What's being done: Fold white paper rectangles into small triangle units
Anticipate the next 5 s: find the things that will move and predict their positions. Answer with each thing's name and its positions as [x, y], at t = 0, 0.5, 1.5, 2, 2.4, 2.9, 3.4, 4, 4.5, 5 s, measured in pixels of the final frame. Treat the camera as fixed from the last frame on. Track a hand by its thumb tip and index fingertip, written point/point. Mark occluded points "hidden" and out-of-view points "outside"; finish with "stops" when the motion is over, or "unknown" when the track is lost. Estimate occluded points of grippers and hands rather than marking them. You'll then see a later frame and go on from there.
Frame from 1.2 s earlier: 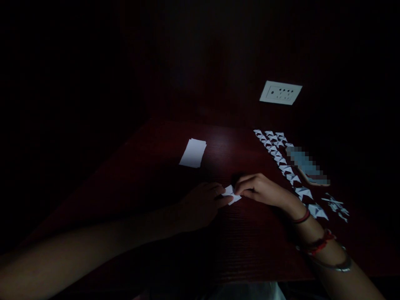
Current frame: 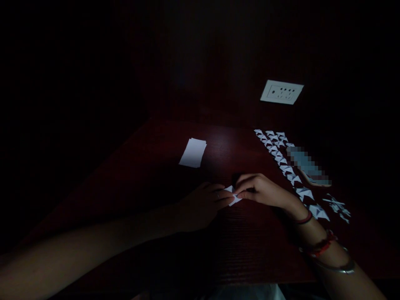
right hand: [239, 197]/[233, 198] [243, 197]/[240, 204] [237, 191]/[238, 193] [236, 193]/[237, 191] [239, 189]/[239, 188] [237, 192]/[238, 190] [238, 191]/[238, 190] [238, 191]/[238, 190] [238, 191]/[238, 190] [240, 193]/[236, 196]

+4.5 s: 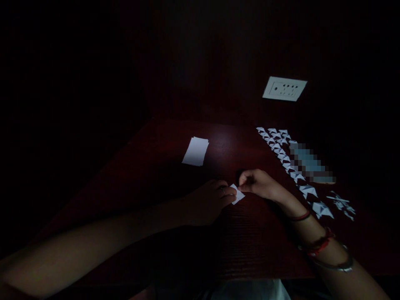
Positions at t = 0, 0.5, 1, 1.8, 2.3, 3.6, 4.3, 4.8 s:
right hand: [240, 189]/[241, 188] [243, 191]/[238, 193] [246, 195]/[235, 196] [246, 194]/[236, 194] [245, 195]/[236, 197] [248, 199]/[237, 201] [248, 190]/[239, 189] [249, 200]/[236, 201]

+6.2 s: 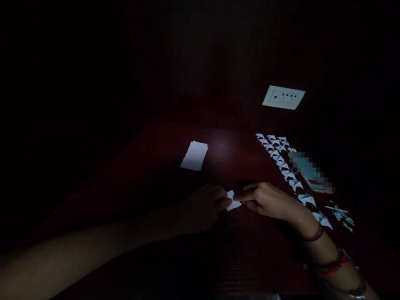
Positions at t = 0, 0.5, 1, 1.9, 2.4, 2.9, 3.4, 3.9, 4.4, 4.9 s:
small folded white paper: [233, 200] [231, 201] [231, 201] [231, 202] [233, 200] [233, 200] [230, 197] [233, 193] stops
left hand: [218, 213]/[234, 203] [214, 209]/[233, 201] [215, 208]/[234, 202] [216, 208]/[231, 205] [218, 209]/[234, 202] [217, 208]/[233, 202] [218, 207]/[234, 198] [218, 205]/[232, 194] [222, 201]/[235, 192] [222, 203]/[237, 196]
right hand: [247, 203]/[231, 203] [247, 201]/[233, 204] [246, 202]/[232, 204] [250, 205]/[238, 209] [250, 204]/[238, 207] [252, 206]/[243, 210] [243, 205]/[233, 200] [243, 199]/[236, 195] [245, 194]/[237, 191] [241, 194]/[238, 191]

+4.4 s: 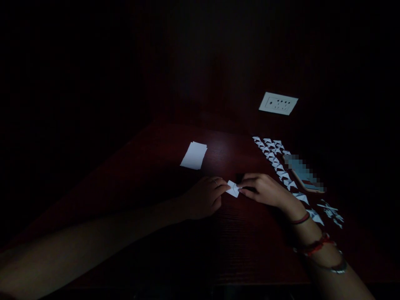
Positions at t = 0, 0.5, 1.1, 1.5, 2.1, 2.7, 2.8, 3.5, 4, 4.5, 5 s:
right hand: [242, 192]/[235, 189] [238, 192]/[236, 189] [236, 191]/[237, 190] [237, 191]/[236, 193] [240, 192]/[237, 195] [239, 194]/[237, 197] [239, 194]/[236, 197] [241, 194]/[236, 195] [243, 195]/[235, 196] [243, 196]/[235, 199] [244, 194]/[235, 195]

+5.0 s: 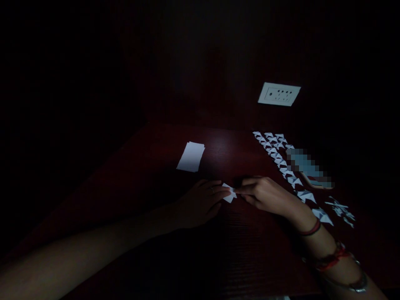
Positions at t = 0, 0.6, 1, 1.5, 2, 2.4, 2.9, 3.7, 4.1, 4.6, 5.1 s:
right hand: [246, 196]/[236, 197] [243, 200]/[238, 203] [248, 197]/[238, 200] [238, 194]/[231, 196] [236, 189]/[236, 193] [235, 189]/[236, 192] [236, 191]/[235, 192] [236, 190]/[235, 192] [236, 189]/[235, 192] [236, 188]/[233, 189] [241, 197]/[231, 197]

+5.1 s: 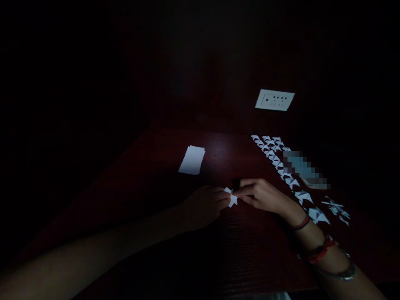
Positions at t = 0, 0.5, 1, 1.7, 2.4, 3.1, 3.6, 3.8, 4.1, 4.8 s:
right hand: [241, 198]/[232, 199] [242, 198]/[233, 199] [242, 199]/[233, 199] [243, 197]/[231, 196] [242, 187]/[234, 184] [239, 191]/[231, 189] [236, 201]/[228, 196] [236, 199]/[229, 197] [238, 197]/[232, 200] [238, 196]/[235, 198]

